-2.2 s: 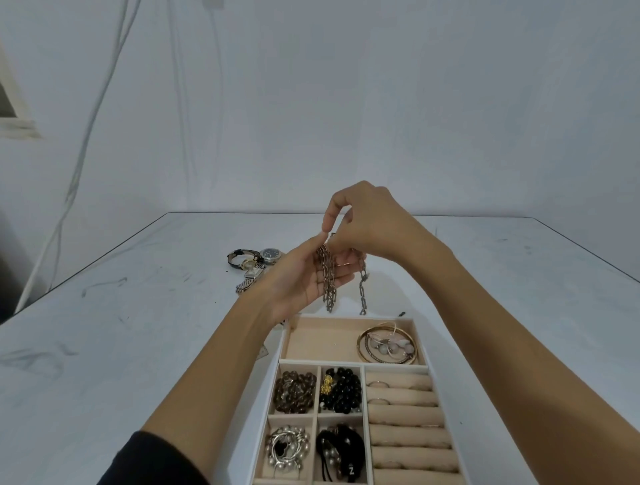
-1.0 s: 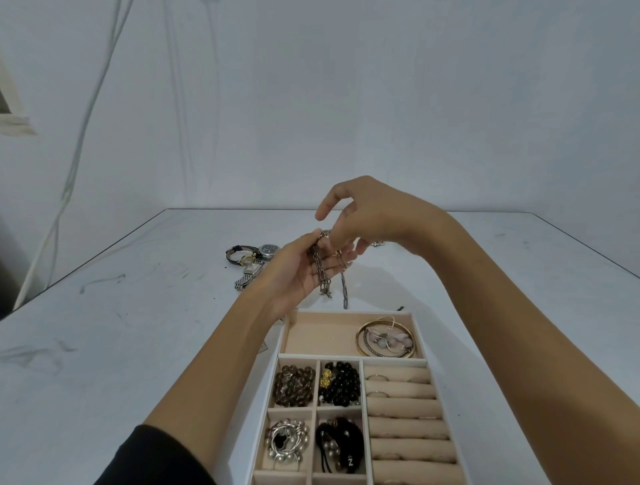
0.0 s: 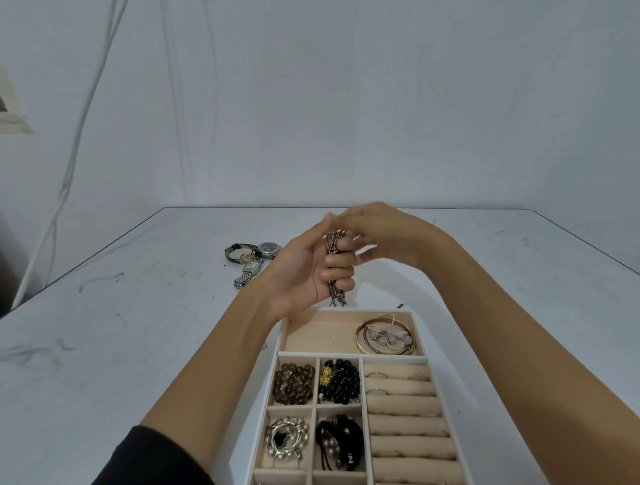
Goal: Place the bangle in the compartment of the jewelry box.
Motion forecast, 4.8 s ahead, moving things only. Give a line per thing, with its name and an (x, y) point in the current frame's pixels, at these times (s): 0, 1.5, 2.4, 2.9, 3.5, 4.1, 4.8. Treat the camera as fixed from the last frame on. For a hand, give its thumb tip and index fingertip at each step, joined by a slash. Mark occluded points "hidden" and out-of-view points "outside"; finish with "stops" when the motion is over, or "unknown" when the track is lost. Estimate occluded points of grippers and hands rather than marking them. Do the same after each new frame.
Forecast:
silver link chain: (335, 268) (358, 346) (361, 350) (361, 349) (361, 349) (361, 349) (389, 346)
left hand: (338, 213)/(345, 250) (321, 344)/(331, 345) (324, 342)/(346, 352) (347, 327)/(354, 329) (364, 313)/(359, 320) (372, 314)/(358, 308) (388, 336)/(367, 337)
right hand: (324, 224)/(328, 237) (386, 349)/(377, 342) (397, 349)/(382, 350) (404, 307)/(389, 310) (392, 314)/(391, 311) (401, 316)/(397, 310) (400, 313)/(396, 313)

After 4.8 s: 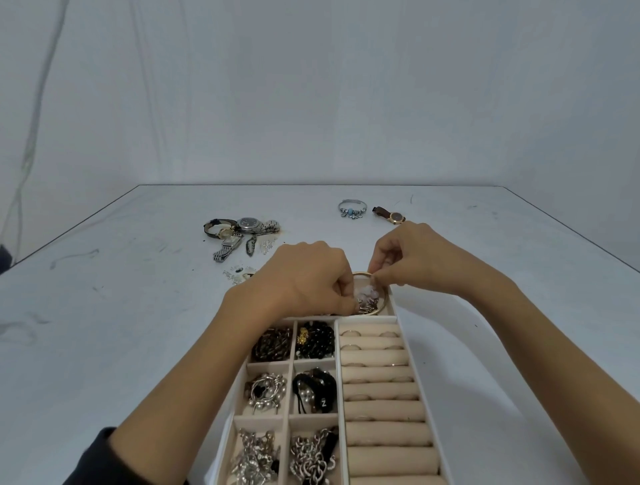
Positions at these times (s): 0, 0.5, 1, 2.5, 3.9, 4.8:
silver link chain: (363, 308) (365, 311) (367, 313) (306, 312) stops
left hand: (363, 300)/(343, 301) (356, 309)/(367, 307) (351, 304)/(375, 306) (335, 286)/(347, 281) (319, 291)/(329, 288) (325, 289)/(339, 281)
right hand: (375, 279)/(371, 279) (375, 277)/(371, 277) (379, 272)/(373, 272) (368, 300)/(372, 290) (373, 302)/(375, 290) (371, 302)/(377, 290)

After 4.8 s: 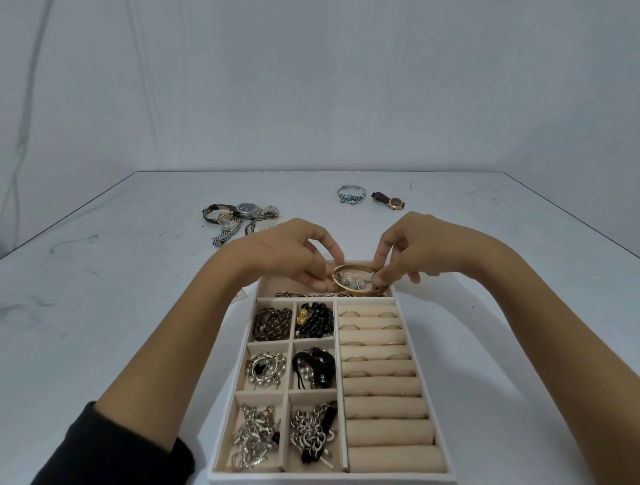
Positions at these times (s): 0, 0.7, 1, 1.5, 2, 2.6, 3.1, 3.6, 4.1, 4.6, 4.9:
silver bangle with turquoise charms: (351, 194) (351, 194) (351, 194) (351, 194) (351, 194) (347, 197) (345, 202) (355, 273) (367, 281) stops
left hand: (324, 272)/(338, 264) (343, 289)/(345, 271) (327, 249)/(328, 245) (322, 239)/(326, 234) (295, 245)/(302, 227) (294, 244)/(303, 226) (293, 245)/(295, 223) stops
right hand: (370, 284)/(376, 273) (369, 289)/(376, 276) (368, 243)/(378, 252) (383, 235)/(379, 237) (359, 212)/(353, 198) (352, 197)/(358, 201) (355, 205)/(354, 204) (375, 281)/(369, 277) (386, 275)/(366, 275) (368, 286)/(363, 285) (371, 261)/(370, 266)

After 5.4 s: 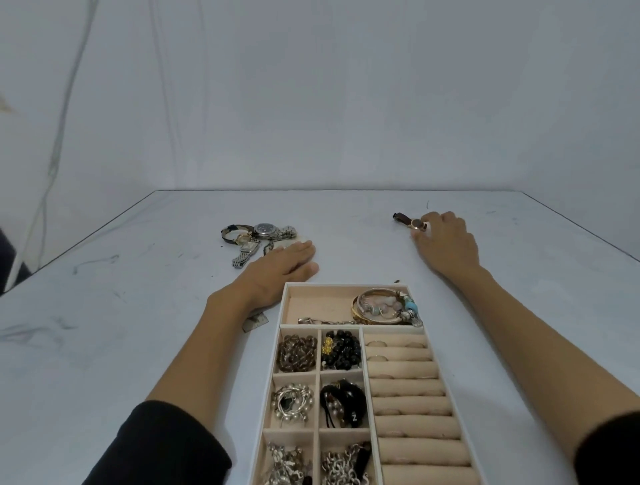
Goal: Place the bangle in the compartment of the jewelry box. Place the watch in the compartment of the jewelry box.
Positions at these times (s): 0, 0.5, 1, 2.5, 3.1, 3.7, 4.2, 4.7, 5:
silver watch with dark dial: (265, 230) (265, 230) (265, 229) (327, 305) (339, 305) (336, 306) (338, 306) (342, 300) (343, 301)
slim silver square-faced watch: (246, 253) (246, 253) (256, 247) (289, 232) (292, 237) stops
left hand: (314, 265)/(314, 244) (225, 236)/(231, 237) (260, 244)/(247, 252) (295, 228)/(295, 227) (298, 232)/(299, 229) (296, 227)/(299, 227) (296, 229)/(298, 229) (294, 230)/(296, 229) (293, 231)/(293, 226)
right hand: (420, 227)/(426, 220) (357, 205)/(357, 208) (278, 231)/(285, 229) (317, 277)/(322, 268) (328, 278)/(333, 269) (323, 284)/(324, 264) (333, 285)/(326, 261) (315, 310)/(316, 307) (318, 311)/(318, 307)

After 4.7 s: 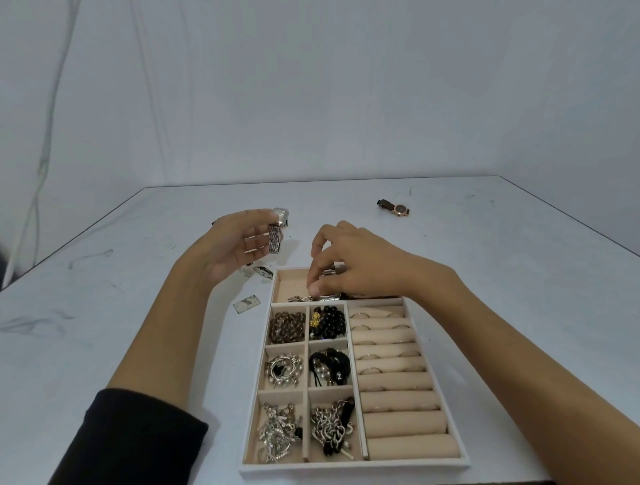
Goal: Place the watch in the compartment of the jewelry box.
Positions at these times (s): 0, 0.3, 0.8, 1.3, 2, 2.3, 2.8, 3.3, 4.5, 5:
slim silver square-faced watch: (278, 224) (280, 225) (297, 234) (297, 266) (292, 265) (289, 269) (287, 284) stops
gold watch with black strap: (215, 222) (215, 222) (215, 222) (215, 222) (215, 222) (215, 222) (215, 222) (215, 222) (215, 222) (235, 224)
left hand: (282, 217)/(284, 217) (281, 218)/(281, 214) (292, 229)/(301, 218) (295, 274)/(303, 252) (287, 273)/(290, 251) (281, 266)/(282, 265) (284, 271)/(281, 264) (292, 272)/(290, 265) (235, 226)/(228, 204) (246, 221)/(233, 224)
right hand: (304, 290)/(305, 287) (307, 290)/(307, 287) (308, 215)/(304, 227) (296, 258)/(297, 247) (287, 256)/(285, 242) (281, 261)/(282, 249) (279, 273)/(281, 271) (282, 284)/(287, 274) (318, 235)/(322, 246) (395, 219)/(397, 212)

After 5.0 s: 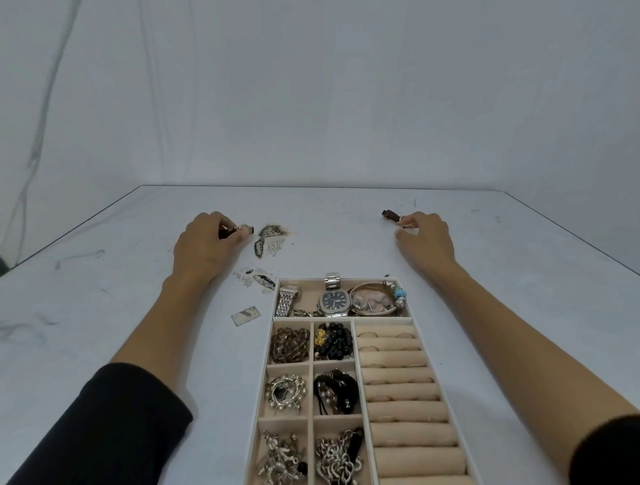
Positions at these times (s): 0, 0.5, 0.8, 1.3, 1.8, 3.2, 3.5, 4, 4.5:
gold watch with black strap: (240, 232) (277, 217) (300, 236) (302, 299) (298, 307) stops
rose-gold watch with brown strap: (402, 221) (399, 224) (399, 219) (323, 247) (313, 266) (320, 265) (324, 252) (333, 257) (316, 281)
left hand: (248, 226)/(233, 229) (274, 221)/(263, 203) (296, 229)/(294, 216) (307, 284)/(308, 260) (303, 289)/(305, 268) (298, 287)/(304, 271) stops
right hand: (401, 231)/(402, 224) (401, 224)/(406, 224) (393, 226)/(393, 215) (315, 254)/(321, 243) (306, 274)/(307, 250) (308, 250)/(306, 235) (313, 255)/(310, 231) (330, 269)/(311, 251) (311, 296)/(289, 256)

